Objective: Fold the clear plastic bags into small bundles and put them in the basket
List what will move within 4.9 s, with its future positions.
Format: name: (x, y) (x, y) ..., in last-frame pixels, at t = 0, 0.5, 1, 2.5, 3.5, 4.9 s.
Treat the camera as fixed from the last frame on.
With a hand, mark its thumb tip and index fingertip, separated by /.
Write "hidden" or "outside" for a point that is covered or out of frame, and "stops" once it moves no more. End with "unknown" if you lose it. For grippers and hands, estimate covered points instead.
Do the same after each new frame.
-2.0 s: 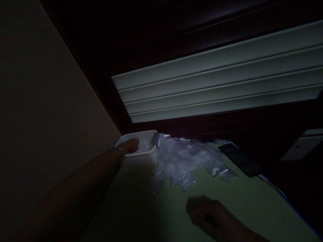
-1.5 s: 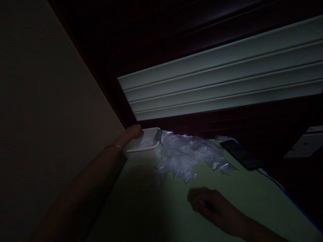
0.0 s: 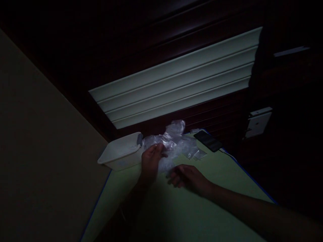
clear plastic bag: (169, 136) (176, 164) (180, 166) (180, 173) (188, 186) (190, 225)
left hand: (161, 144)/(164, 147) (177, 170)/(176, 173) (174, 169)/(179, 174) (172, 171)/(178, 171) (173, 168)/(176, 176) (166, 185)/(170, 184)
right hand: (180, 166)/(173, 174) (180, 163)/(178, 164) (185, 153)/(185, 158) (186, 158)/(184, 160) (183, 166)/(181, 155) (182, 180)/(184, 186)

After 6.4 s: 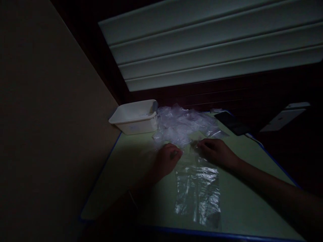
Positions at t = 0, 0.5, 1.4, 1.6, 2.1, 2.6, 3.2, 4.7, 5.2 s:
left hand: (181, 152)/(181, 156) (176, 153)/(177, 151) (200, 185)/(194, 158) (201, 185)/(194, 159) (200, 186)/(193, 161) (200, 185)/(194, 163) (201, 184)/(200, 170) (190, 167)/(196, 152) (190, 167)/(198, 158)
right hand: (199, 144)/(198, 150) (199, 144)/(199, 136) (200, 154)/(196, 152) (202, 151)/(198, 150) (211, 135)/(209, 137) (207, 140)/(206, 141) (211, 151)/(205, 141) (207, 168)/(200, 167) (208, 159)/(205, 162)

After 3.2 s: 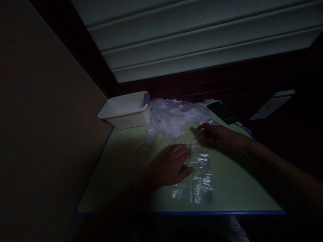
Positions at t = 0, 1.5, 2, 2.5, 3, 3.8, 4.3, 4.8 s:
clear plastic bag: (193, 171) (192, 176) (193, 175) (193, 175) (193, 177) stops
left hand: (194, 171)/(193, 158) (183, 156)/(189, 142) (184, 156)/(191, 148) (184, 163)/(190, 160) (183, 162)/(193, 157) (183, 162)/(191, 158) (182, 162)/(191, 161) (183, 165)/(192, 163)
right hand: (204, 140)/(198, 131) (199, 156)/(193, 156) (200, 148)/(197, 150) (201, 147)/(198, 149) (200, 154)/(194, 156) (198, 157)/(192, 158) (200, 160)/(190, 156) (200, 158)/(193, 156)

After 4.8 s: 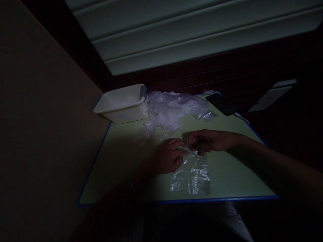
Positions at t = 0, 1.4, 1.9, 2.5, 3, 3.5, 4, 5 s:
left hand: (181, 157)/(190, 155) (172, 135)/(172, 135) (171, 134)/(173, 132) (177, 140)/(178, 132) (184, 147)/(181, 142) (186, 157)/(185, 149) (183, 154)/(185, 142) (164, 137)/(164, 138)
right hand: (198, 150)/(191, 148) (188, 145)/(186, 146) (188, 144)/(186, 146) (188, 145)/(186, 146) (189, 146)/(185, 146) (188, 146)/(184, 146) (186, 149)/(184, 146) (186, 152)/(183, 145)

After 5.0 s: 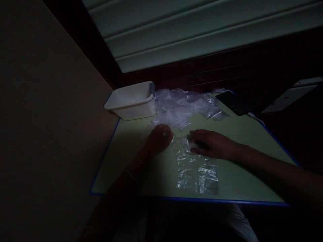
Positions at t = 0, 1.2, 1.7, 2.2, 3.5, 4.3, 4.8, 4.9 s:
clear plastic bag: (196, 165) (196, 167) (197, 166) (198, 163) (203, 160) (193, 151) (192, 148) (192, 148)
left hand: (171, 135)/(171, 135) (179, 135)/(179, 138) (185, 148)/(191, 148) (186, 149)/(192, 149) (188, 150)/(193, 150) (192, 157)/(192, 151) (193, 158)/(194, 150) (193, 159)/(195, 151)
right hand: (194, 151)/(190, 144) (194, 150)/(191, 142) (200, 141)/(194, 138) (210, 133)/(213, 136) (204, 134)/(204, 135) (206, 138)/(204, 134) stops

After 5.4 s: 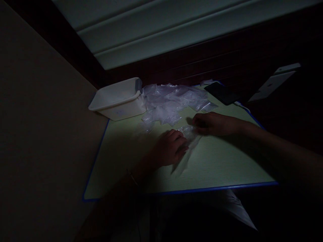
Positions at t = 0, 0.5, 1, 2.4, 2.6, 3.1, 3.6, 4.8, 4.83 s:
clear plastic bag: (187, 146) (194, 152) (196, 152) (189, 148) (189, 149) (190, 152) (191, 154) (186, 159) (186, 160)
left hand: (186, 150)/(188, 143) (191, 146)/(188, 144) (205, 158)/(188, 143) (173, 136)/(172, 133) (173, 135)/(172, 135) (175, 137)/(175, 136) (179, 140)/(179, 133) (205, 188)/(201, 176) (205, 189)/(201, 178)
right hand: (197, 131)/(195, 127) (198, 133)/(195, 128) (197, 133)/(193, 126) (193, 125)/(191, 125) (193, 130)/(189, 127) (192, 137)/(190, 134) (189, 137)/(185, 136) (198, 157)/(192, 154) (199, 158)/(193, 155)

